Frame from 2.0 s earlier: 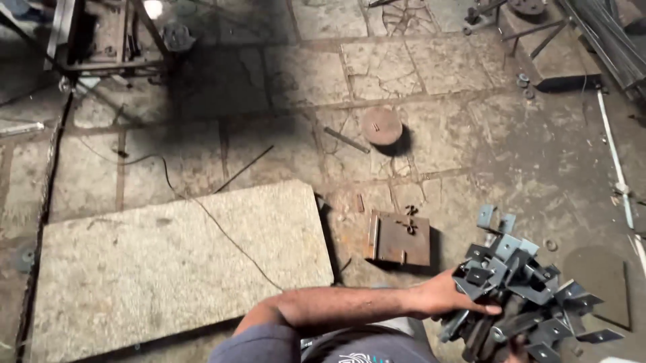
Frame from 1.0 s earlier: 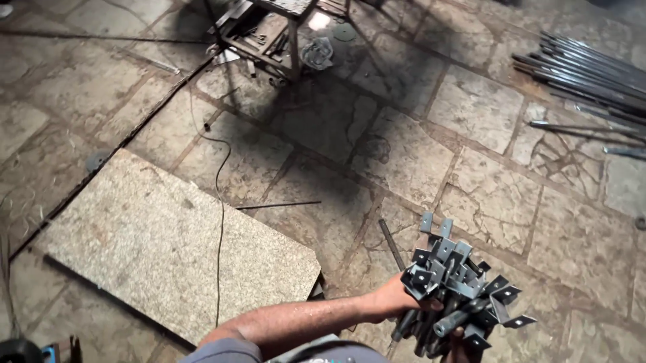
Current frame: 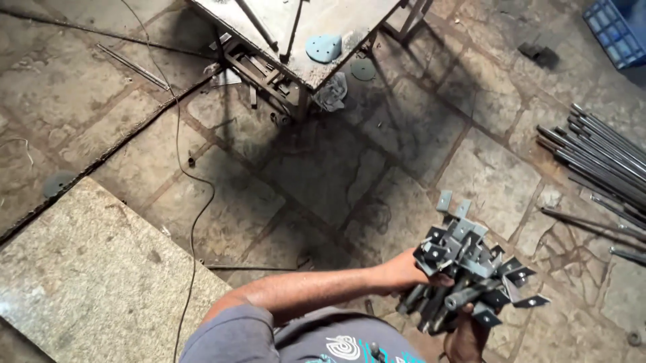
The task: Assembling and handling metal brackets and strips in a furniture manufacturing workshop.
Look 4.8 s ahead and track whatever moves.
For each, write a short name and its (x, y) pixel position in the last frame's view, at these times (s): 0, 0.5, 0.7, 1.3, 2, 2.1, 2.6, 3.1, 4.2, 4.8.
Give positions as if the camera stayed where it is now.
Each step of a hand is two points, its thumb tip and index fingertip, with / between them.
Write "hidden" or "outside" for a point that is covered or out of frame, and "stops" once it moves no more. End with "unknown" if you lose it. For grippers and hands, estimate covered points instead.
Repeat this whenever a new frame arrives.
bundle of dark metal rod brackets: (462, 270) (451, 98) (449, 47) outside outside outside outside outside outside outside
left hand: (451, 286)/(455, 268) (446, 98)/(446, 91) (446, 43)/(443, 41) outside outside outside outside outside outside (393, 84)/(386, 95)
right hand: (469, 307)/(490, 293) (459, 125)/(466, 116) (455, 70)/(453, 66) outside outside outside outside outside (425, 0)/(422, 2) outside

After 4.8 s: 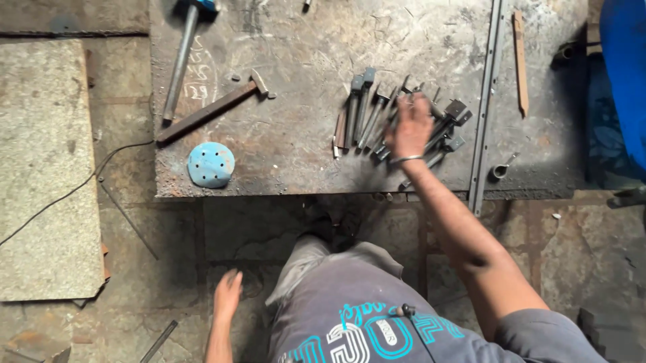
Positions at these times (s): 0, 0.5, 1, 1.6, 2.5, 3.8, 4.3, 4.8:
bundle of dark metal rod brackets: (402, 123) (401, 116) (390, 128) stops
left hand: (240, 275)/(237, 271) (239, 304)/(239, 300) (164, 322)/(169, 319) (124, 308)/(129, 306) outside/(5, 185) outside outside outside
right hand: (388, 125)/(405, 97) (388, 161)/(399, 132) (296, 202)/(298, 179) (116, 184)/(108, 159) (2, 121)/(9, 101) (127, 4)/(149, 14) outside (99, 10)/(116, 19)

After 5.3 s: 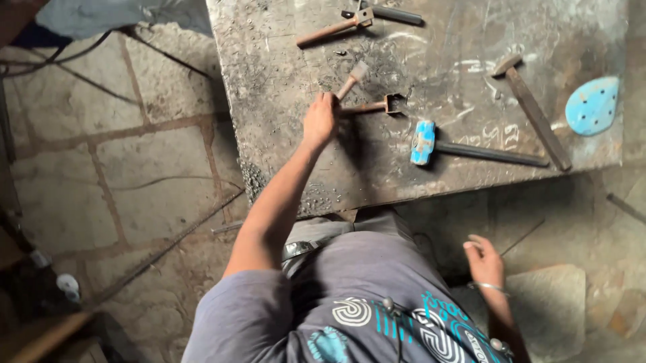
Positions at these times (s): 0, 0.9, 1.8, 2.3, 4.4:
rusty rod with U-shaped bracket: (344, 90) (468, 292) outside outside hidden
left hand: (335, 106)/(332, 103) (448, 309)/(434, 288) outside outside outside
right hand: (467, 242)/(473, 234) (419, 325)/(430, 312) outside (454, 360)/(452, 339) outside

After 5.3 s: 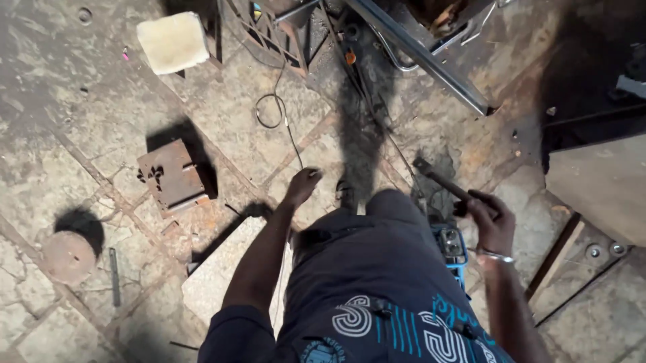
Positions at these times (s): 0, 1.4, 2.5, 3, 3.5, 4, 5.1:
rusty rod with U-shaped bracket: (451, 188) outside outside outside outside outside outside
left hand: (323, 176)/(319, 174) (361, 13)/(349, 18) (353, 5)/(354, 12) (355, 6)/(356, 14) outside unknown
right hand: (473, 204)/(471, 196) outside outside outside outside outside outside

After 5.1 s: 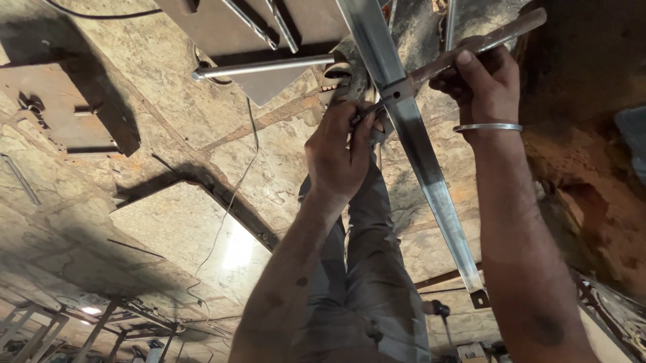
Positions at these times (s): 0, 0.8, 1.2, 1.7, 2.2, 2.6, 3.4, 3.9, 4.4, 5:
small dark metal pin: (369, 110) (393, 103) (391, 97) hidden hidden hidden (380, 78) stops
left hand: (368, 116)/(360, 107) (399, 119)/(369, 81) (409, 111)/(361, 64) (407, 106)/(396, 113) (398, 99)/(386, 112) (406, 94)/(394, 101) (390, 89)/(391, 71) (395, 93)/(379, 60) (394, 92)/(373, 60) (394, 91)/(369, 55)

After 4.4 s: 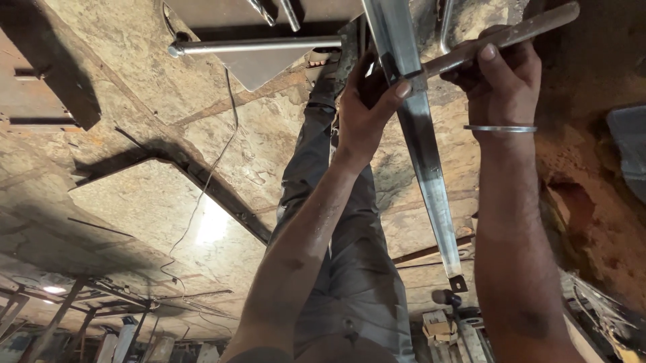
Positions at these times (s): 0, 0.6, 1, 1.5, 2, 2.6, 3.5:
left hand: (405, 89)/(380, 47) (405, 87)/(376, 41) (406, 88)/(377, 41) (407, 90)/(376, 43) (411, 90)/(374, 38) (402, 92)/(371, 46) (399, 129)/(390, 130)

